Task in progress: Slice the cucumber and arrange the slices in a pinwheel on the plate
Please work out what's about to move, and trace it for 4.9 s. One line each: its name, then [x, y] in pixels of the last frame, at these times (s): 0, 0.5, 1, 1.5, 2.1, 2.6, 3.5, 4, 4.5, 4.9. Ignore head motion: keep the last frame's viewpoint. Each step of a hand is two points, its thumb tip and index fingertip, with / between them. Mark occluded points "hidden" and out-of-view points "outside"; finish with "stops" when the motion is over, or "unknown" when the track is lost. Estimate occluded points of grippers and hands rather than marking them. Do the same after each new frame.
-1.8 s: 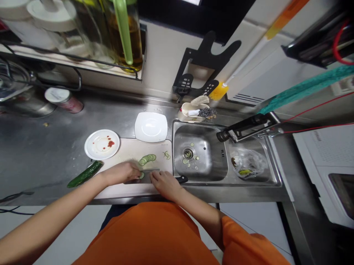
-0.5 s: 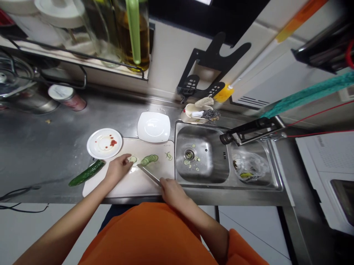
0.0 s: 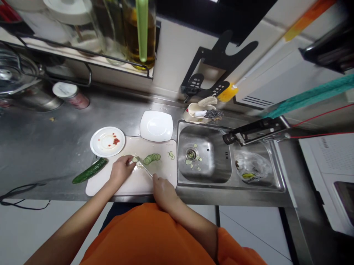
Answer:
kitchen knife: [147, 171] [146, 170] [148, 174] [153, 175] [153, 175] [153, 174] [148, 170] [147, 169] [147, 169] [151, 174]
thin cucumber slice: [136, 159] [136, 159] [136, 159] [128, 153] stops
thin cucumber slice: [146, 161] [146, 161] [146, 161] [146, 161] [145, 161] [142, 159] [137, 160] [137, 160] [137, 160] [131, 155]
left hand: [134, 161]/[133, 158] [135, 161]/[133, 157] [135, 161]/[133, 159] [124, 155]/[124, 154] [144, 159]/[145, 159] [138, 160]/[138, 160] [132, 161]/[133, 164] [132, 161]/[132, 164] [132, 161]/[133, 164] [129, 157]/[128, 159]
right hand: [159, 182]/[155, 181] [157, 182]/[153, 181] [162, 187]/[156, 184] [168, 187]/[162, 186] [168, 186]/[164, 186] [169, 186]/[164, 186] [161, 184]/[157, 182] [159, 183]/[154, 181] [159, 184]/[154, 182] [167, 188]/[162, 186]

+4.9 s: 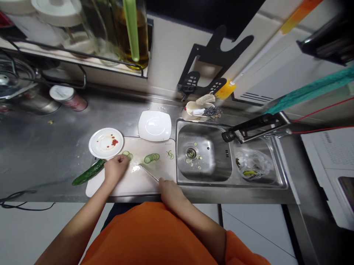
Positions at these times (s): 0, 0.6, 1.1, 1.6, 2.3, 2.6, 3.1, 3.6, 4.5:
thin cucumber slice: [147, 160] [147, 160] [147, 159] [139, 159] [138, 161] [137, 161] [137, 161] [130, 156] [126, 154]
left hand: [127, 158]/[127, 160] [139, 158]/[140, 153] [146, 160]/[148, 158] [136, 159]/[137, 157] [133, 162]/[134, 163] [133, 162]/[134, 163] [133, 161]/[134, 163] [126, 156]/[126, 156] [146, 158]/[148, 157]
right hand: [167, 187]/[161, 185] [166, 186]/[162, 185] [167, 186]/[163, 186] [168, 186]/[163, 185] [161, 184]/[156, 181] [160, 184]/[155, 180] [159, 185]/[154, 182] [167, 188]/[161, 184] [168, 188]/[163, 186]

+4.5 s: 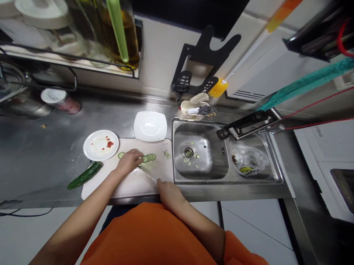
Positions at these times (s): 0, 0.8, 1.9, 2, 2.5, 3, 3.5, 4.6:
kitchen knife: [149, 174] [149, 173] [149, 173] [149, 173] [146, 169] [145, 168] [145, 168] [149, 172]
thin cucumber slice: [144, 159] [144, 159] [140, 158] [137, 159] [135, 159] [135, 159] [136, 159] hidden
left hand: [142, 159]/[144, 157] [142, 160]/[144, 157] [136, 159]/[137, 161] [133, 159]/[134, 162] [131, 161]/[132, 163] [131, 160]/[132, 163] [131, 160]/[132, 162] [128, 156]/[127, 154]
right hand: [164, 187]/[159, 186] [164, 187]/[160, 186] [165, 187]/[160, 185] [165, 187]/[160, 185] [160, 182]/[155, 179] [158, 181]/[153, 179] [157, 180]/[152, 178] [165, 186]/[160, 184]

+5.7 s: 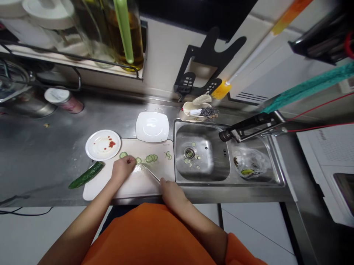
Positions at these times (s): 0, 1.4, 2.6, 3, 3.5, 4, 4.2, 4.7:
kitchen knife: [153, 174] [148, 170] [151, 173] [152, 174] [152, 173] [151, 171] [148, 169] [147, 168]
thin cucumber slice: [138, 160] [138, 160] hidden [123, 155] stops
thin cucumber slice: [149, 159] [149, 159] [149, 159] [148, 158] [144, 158] [138, 159] stops
left hand: [134, 161]/[134, 164] [133, 161]/[134, 163] [134, 155]/[134, 151] [147, 158]/[149, 157] [141, 158]/[141, 159] [134, 160]/[135, 159] stops
right hand: [168, 188]/[162, 185] [161, 184]/[156, 182] [167, 187]/[162, 186] [167, 187]/[162, 185] [168, 187]/[162, 185] [166, 187]/[160, 182] [162, 183]/[157, 180] [160, 181]/[155, 180]

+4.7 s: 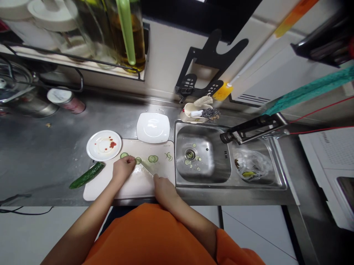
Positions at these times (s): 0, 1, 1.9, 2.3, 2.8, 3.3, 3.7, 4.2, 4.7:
kitchen knife: [148, 169] [151, 173] [152, 174] [152, 173] [152, 174] [152, 174] [154, 175] [149, 170] [148, 169]
thin cucumber slice: [138, 160] [125, 156] stops
thin cucumber slice: [152, 158] [152, 158] [152, 159] [152, 159] [151, 159] [147, 158] [139, 160] stops
left hand: [134, 161]/[135, 161] [121, 156]/[120, 156] [150, 158]/[153, 158] [149, 158]/[149, 159] [149, 159]/[151, 157] [146, 158]/[146, 158] [135, 161]/[137, 159] stops
right hand: [160, 182]/[156, 181] [166, 187]/[161, 184] [166, 187]/[161, 186] [166, 187]/[161, 185] [166, 187]/[162, 186] [167, 186]/[162, 186] [170, 189]/[164, 186] [161, 183]/[157, 181] [161, 184]/[155, 181]

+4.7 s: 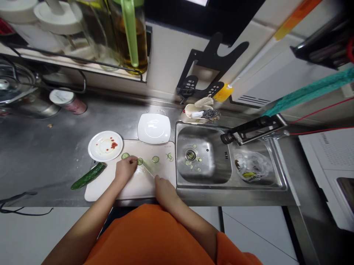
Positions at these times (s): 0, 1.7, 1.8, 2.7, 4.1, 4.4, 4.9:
kitchen knife: [149, 170] [154, 174] [153, 174] [156, 175] [147, 169] [151, 173] [152, 173]
thin cucumber slice: [140, 161] [125, 156] [125, 156] [125, 156] [125, 156] [125, 156] hidden
thin cucumber slice: [155, 159] hidden hidden [140, 160] [140, 160] [140, 160] [127, 156]
right hand: [162, 184]/[156, 182] [167, 187]/[162, 186] [167, 187]/[162, 186] [173, 191]/[166, 186] [160, 184]/[155, 181] [165, 187]/[160, 185] [167, 188]/[161, 185]

